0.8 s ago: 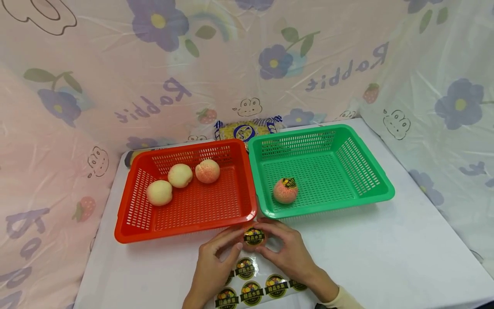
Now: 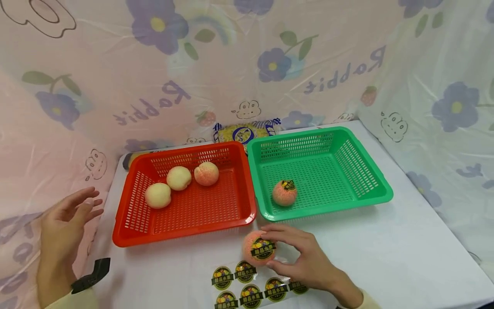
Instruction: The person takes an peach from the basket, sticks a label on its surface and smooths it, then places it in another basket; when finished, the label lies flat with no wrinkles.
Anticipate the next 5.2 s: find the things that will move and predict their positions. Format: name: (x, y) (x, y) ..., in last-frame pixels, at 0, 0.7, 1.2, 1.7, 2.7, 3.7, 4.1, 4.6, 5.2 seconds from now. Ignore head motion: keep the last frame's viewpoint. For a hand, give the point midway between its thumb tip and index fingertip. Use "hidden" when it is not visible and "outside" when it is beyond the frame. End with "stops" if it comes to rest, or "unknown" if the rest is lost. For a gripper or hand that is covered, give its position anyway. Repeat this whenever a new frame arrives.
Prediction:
pink and cream peach: (259, 248) (278, 198) (282, 201) stops
pink and cream peach: (206, 173) (206, 173) (206, 173) (206, 173) (200, 177) (253, 245) (262, 252) (256, 240) (256, 236)
left hand: (91, 196) (123, 192) stops
right hand: (269, 248) (281, 198) (230, 176) (191, 170) (193, 178) (258, 242) (269, 250) (264, 238) (270, 236)

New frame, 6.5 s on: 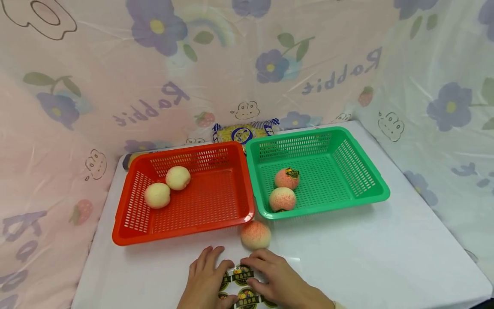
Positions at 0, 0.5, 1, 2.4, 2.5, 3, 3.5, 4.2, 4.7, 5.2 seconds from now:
round black and gold label: (242, 275) (242, 275) (245, 275) (259, 240) (259, 241) (260, 241) (260, 242) (258, 242) stops
left hand: (238, 286) (238, 278) (235, 274) (256, 240) (256, 241) (256, 243) (253, 241) (252, 241) (261, 243) (260, 242)
right hand: (245, 275) (245, 275) (251, 276) (267, 242) (267, 242) (269, 244) (266, 233) (263, 243) stops

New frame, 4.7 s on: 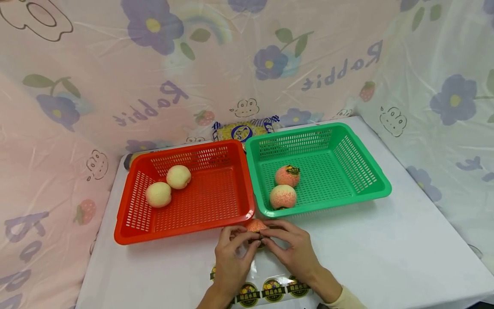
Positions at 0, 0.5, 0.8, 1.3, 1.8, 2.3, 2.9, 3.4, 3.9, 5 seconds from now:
pink and cream peach: (257, 233) (257, 232) (257, 232) (257, 232) (257, 232) (257, 232) (261, 243) (279, 203) (276, 193) (269, 179)
round black and gold label: (259, 240) (259, 237) (259, 236) (260, 237) (259, 237) (258, 237) (263, 247) (282, 197) (274, 182) hidden
left hand: (262, 242) (261, 241) (260, 240) (257, 239) (256, 238) (257, 239) (259, 247) (191, 234) (109, 197) (123, 190)
right hand: (265, 240) (265, 238) (265, 238) (265, 239) (264, 240) (264, 239) (269, 252) (290, 205) (281, 187) (207, 160)

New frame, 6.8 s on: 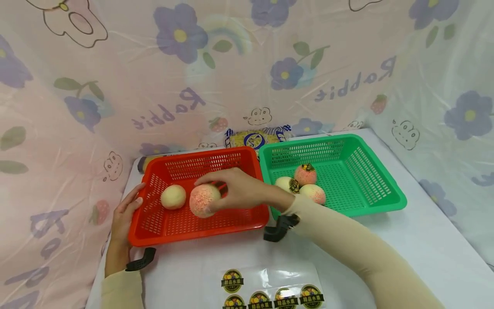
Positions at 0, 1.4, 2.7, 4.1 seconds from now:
pink and cream peach: (205, 201) (267, 244) (267, 239) (267, 239)
round black and gold label: (232, 281) hidden (232, 282) (271, 244)
left hand: (140, 191) (262, 246) (233, 282) (265, 248)
right hand: (201, 202) (274, 246) (240, 280) (277, 242)

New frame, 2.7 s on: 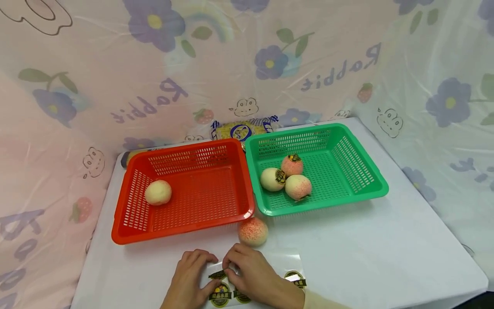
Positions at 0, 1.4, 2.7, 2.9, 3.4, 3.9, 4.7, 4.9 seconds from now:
round black and gold label: (218, 275) (256, 236) stops
left hand: (221, 274) (251, 240) (256, 237) (253, 236) (255, 236) (252, 237) stops
right hand: (226, 272) (263, 234) (262, 236) (263, 236) (262, 237) (264, 236) stops

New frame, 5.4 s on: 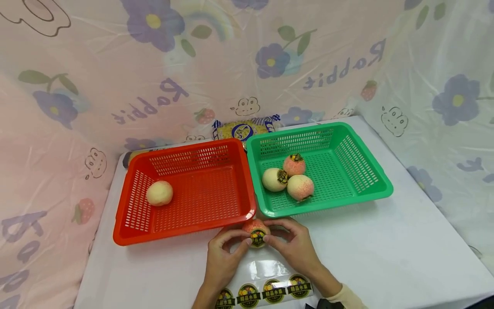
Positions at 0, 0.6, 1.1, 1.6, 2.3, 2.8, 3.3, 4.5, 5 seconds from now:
pink and cream peach: (256, 233) (260, 246) (281, 193) (282, 199) (285, 191) stops
pale yellow peach: (160, 193) (160, 193) (160, 193) (160, 193) (160, 193) (160, 193) (158, 195) (245, 237) (265, 246)
round black and gold label: (258, 238) (262, 252) (282, 191) (277, 196) (281, 188) (284, 183) stops
left hand: (252, 241) (251, 253) (238, 246) (227, 245) (86, 200) (119, 194) (121, 194) (116, 194) (145, 245)
right hand: (268, 234) (270, 251) (291, 194) (284, 189) (202, 175) (144, 178) (154, 197) (251, 238) (271, 247)

